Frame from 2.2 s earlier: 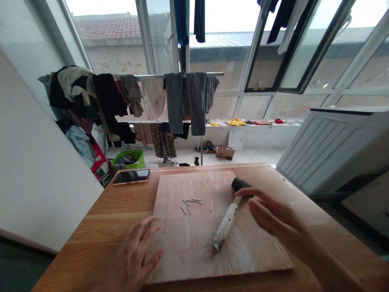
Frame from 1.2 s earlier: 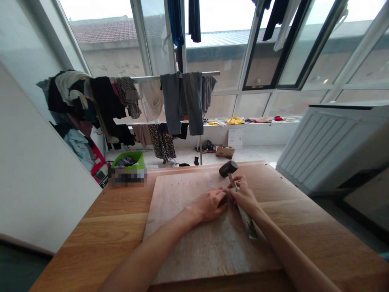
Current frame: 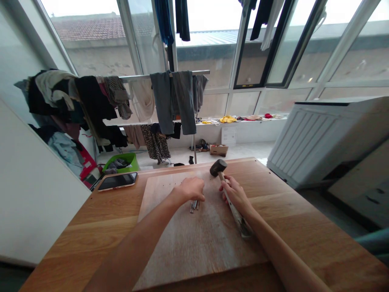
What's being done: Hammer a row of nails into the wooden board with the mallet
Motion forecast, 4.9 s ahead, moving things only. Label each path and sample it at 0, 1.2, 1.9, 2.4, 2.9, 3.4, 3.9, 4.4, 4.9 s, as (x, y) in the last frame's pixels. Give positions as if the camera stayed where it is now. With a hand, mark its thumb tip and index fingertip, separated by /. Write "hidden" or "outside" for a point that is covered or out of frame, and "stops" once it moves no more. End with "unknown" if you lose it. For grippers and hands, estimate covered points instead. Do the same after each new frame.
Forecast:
small steel nail: hidden hidden hidden hidden hidden hidden (199, 200) (201, 191) (202, 184)
left hand: (201, 198)/(200, 196) (211, 178)/(212, 174) (210, 178)/(212, 170) (210, 178)/(212, 171) (213, 182)/(211, 172) (196, 208)/(197, 203) (194, 202)/(202, 202) (202, 176)/(204, 174) (199, 177)/(202, 178)
right hand: (222, 180)/(221, 177) (224, 180)/(228, 179) stops

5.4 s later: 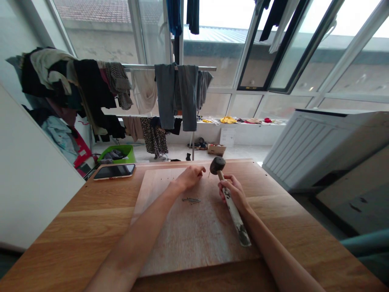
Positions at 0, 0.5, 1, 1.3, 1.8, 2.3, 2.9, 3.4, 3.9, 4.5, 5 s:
black-headed mallet with white handle: (229, 200) (223, 199) (218, 202) (218, 203) (218, 203) (218, 203) (219, 202) (218, 202) (215, 196) (208, 202) (208, 203)
left hand: (199, 176)/(206, 173) (202, 176)/(204, 171) (202, 177)/(204, 172) (201, 176)/(204, 173) (202, 177)/(203, 172) (192, 201)/(191, 199) (192, 171)/(192, 169) (190, 177)/(193, 178) (193, 177)/(195, 171) stops
right hand: (220, 180)/(224, 178) (215, 180)/(217, 177) (210, 183)/(210, 180) (209, 183)/(210, 181) (210, 182)/(211, 180) (210, 183)/(211, 180) (211, 182)/(212, 179) (210, 182)/(212, 179) (207, 177)/(209, 175) (199, 183)/(201, 181) (200, 183)/(202, 180)

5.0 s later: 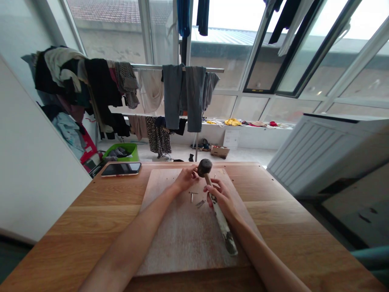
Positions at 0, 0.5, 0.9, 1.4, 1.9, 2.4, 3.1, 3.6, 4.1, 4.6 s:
black-headed mallet with white handle: (215, 205) (217, 206) (218, 200) (210, 202) (208, 204) (207, 206) (209, 204) (208, 203) (200, 202) (198, 204)
small steel nail: (194, 193) (195, 195) (191, 178) (191, 176) (191, 176) (191, 178) (191, 177) (191, 177) (191, 177) hidden
small steel nail: (192, 198) (192, 198) (192, 198) (192, 198) (192, 198) (192, 198) (193, 201) (185, 175) stops
left hand: (198, 179)/(201, 172) (193, 194)/(193, 192) (188, 179)/(190, 181) (190, 178)/(192, 179) (191, 178)/(192, 178) (189, 178)/(191, 180) (195, 205)/(196, 194) (185, 176)/(187, 175) (184, 178)/(187, 177) (184, 178)/(188, 178)
right hand: (207, 185)/(209, 182) (209, 185)/(212, 182) (210, 179)/(212, 178) (203, 182)/(206, 180) (201, 183)/(204, 181) (198, 185)/(200, 183) (201, 183)/(204, 181) (200, 183)/(204, 181) (192, 182)/(196, 179) (191, 183)/(194, 181)

